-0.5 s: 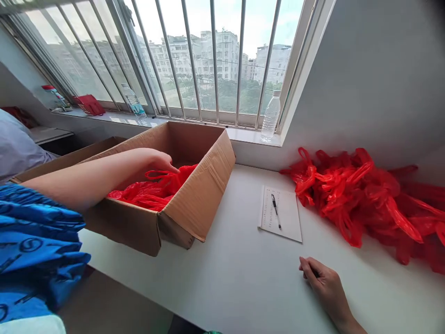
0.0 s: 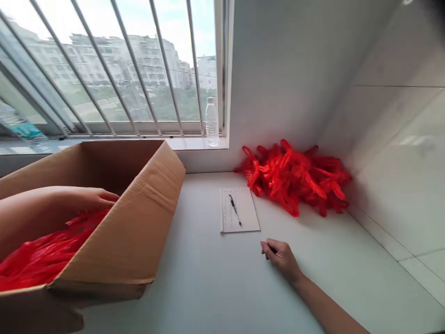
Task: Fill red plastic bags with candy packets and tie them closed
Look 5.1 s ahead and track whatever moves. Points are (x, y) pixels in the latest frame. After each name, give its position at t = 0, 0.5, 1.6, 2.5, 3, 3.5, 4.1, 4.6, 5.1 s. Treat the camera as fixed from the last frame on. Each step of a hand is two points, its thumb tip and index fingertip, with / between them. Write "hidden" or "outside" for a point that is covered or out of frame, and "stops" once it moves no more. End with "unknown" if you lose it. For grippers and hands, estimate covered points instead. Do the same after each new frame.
red plastic bag with candy: hidden (258, 176) (233, 247) (240, 253) (241, 247) (231, 243) (242, 241) (240, 254) (243, 242)
right hand: (263, 244)/(265, 259) (243, 175)/(248, 169) (259, 241)/(254, 236) (254, 232)/(251, 217) (264, 221)/(260, 219) (269, 233)/(270, 236) (282, 213)/(284, 217) (248, 260)/(248, 261) (245, 263)/(247, 248)

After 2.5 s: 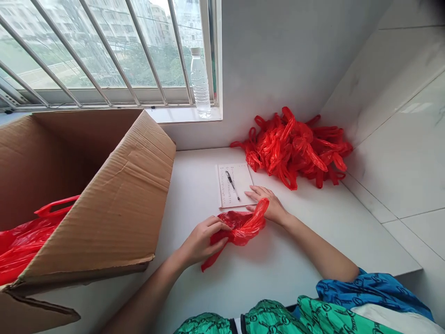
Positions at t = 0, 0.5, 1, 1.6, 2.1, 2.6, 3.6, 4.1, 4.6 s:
red plastic bag with candy: (238, 227) (239, 222) (229, 220) (241, 219) (240, 231) (241, 218) (236, 222) (241, 222) (240, 223)
left hand: (228, 238)/(234, 233) (228, 229)/(231, 228) (202, 211)/(204, 209) (189, 193)/(189, 186) (216, 230)/(219, 249) (245, 233)/(238, 239) (221, 234)/(225, 204) (236, 219)/(234, 221) (240, 221)/(239, 223)
right hand: (250, 206)/(246, 193) (262, 197)/(258, 195) (267, 207)/(268, 210) (282, 187)/(282, 191) (247, 234)/(247, 235) (243, 236)/(245, 222) (249, 224)/(246, 204) (251, 225)/(250, 208) (253, 223)/(252, 207)

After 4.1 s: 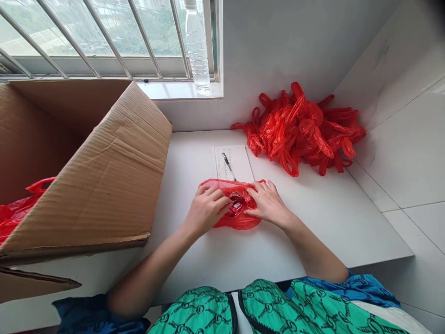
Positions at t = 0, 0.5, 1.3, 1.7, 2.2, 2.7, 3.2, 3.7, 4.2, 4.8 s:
red and yellow candy packet: hidden hidden hidden hidden (228, 195) (238, 197) (238, 196) (232, 201) (230, 208) hidden
left hand: (230, 203)/(228, 205) (234, 205)/(233, 207) (217, 205)/(219, 198) (227, 203)/(224, 200) (230, 199)/(228, 195) (235, 197)/(233, 195) (232, 194)/(234, 191) (226, 199)/(230, 199) (204, 196)/(201, 186) (197, 194)/(199, 187)
right hand: (246, 209)/(246, 193) (248, 207)/(248, 192) (243, 198)/(248, 192) (249, 190)/(248, 190) (243, 194)/(246, 186) (243, 195)/(240, 197) (249, 191)/(244, 198) (252, 191)/(248, 194) (268, 180)/(272, 174) (304, 172)/(299, 176)

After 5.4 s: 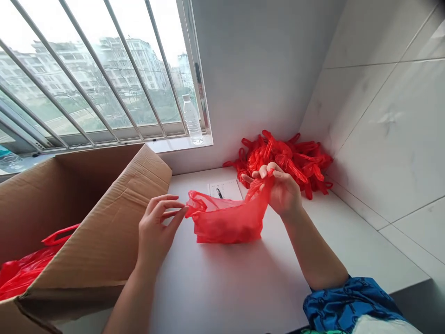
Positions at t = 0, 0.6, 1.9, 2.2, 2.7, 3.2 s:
red plastic bag with candy: (229, 220) (238, 221) (229, 230) (229, 233) (223, 242) (228, 245)
left hand: (185, 208)/(182, 208) (212, 214)/(211, 211) (229, 210)/(229, 193) (219, 203)/(225, 194) (227, 209)/(230, 206) (195, 226)/(193, 217)
right hand: (274, 170)/(269, 178) (269, 177)/(259, 163) (235, 188)/(227, 189) (230, 203)/(228, 207) (234, 220)/(232, 220) (283, 249)/(270, 237)

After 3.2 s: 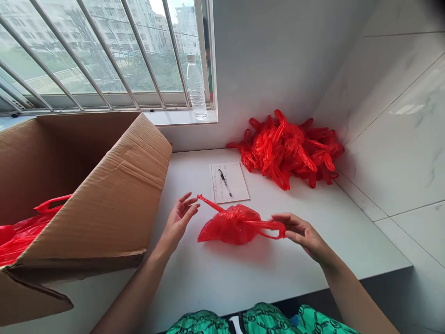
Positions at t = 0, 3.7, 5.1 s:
red plastic bag with candy: (233, 225) (66, 179) (66, 179)
red plastic bag with candy: hidden (258, 155) (231, 213)
left hand: (195, 205)/(193, 196) (206, 267)/(215, 270) (213, 224)/(209, 200)
right hand: (284, 233)/(272, 220) (255, 155)/(251, 158) (239, 199)/(231, 190)

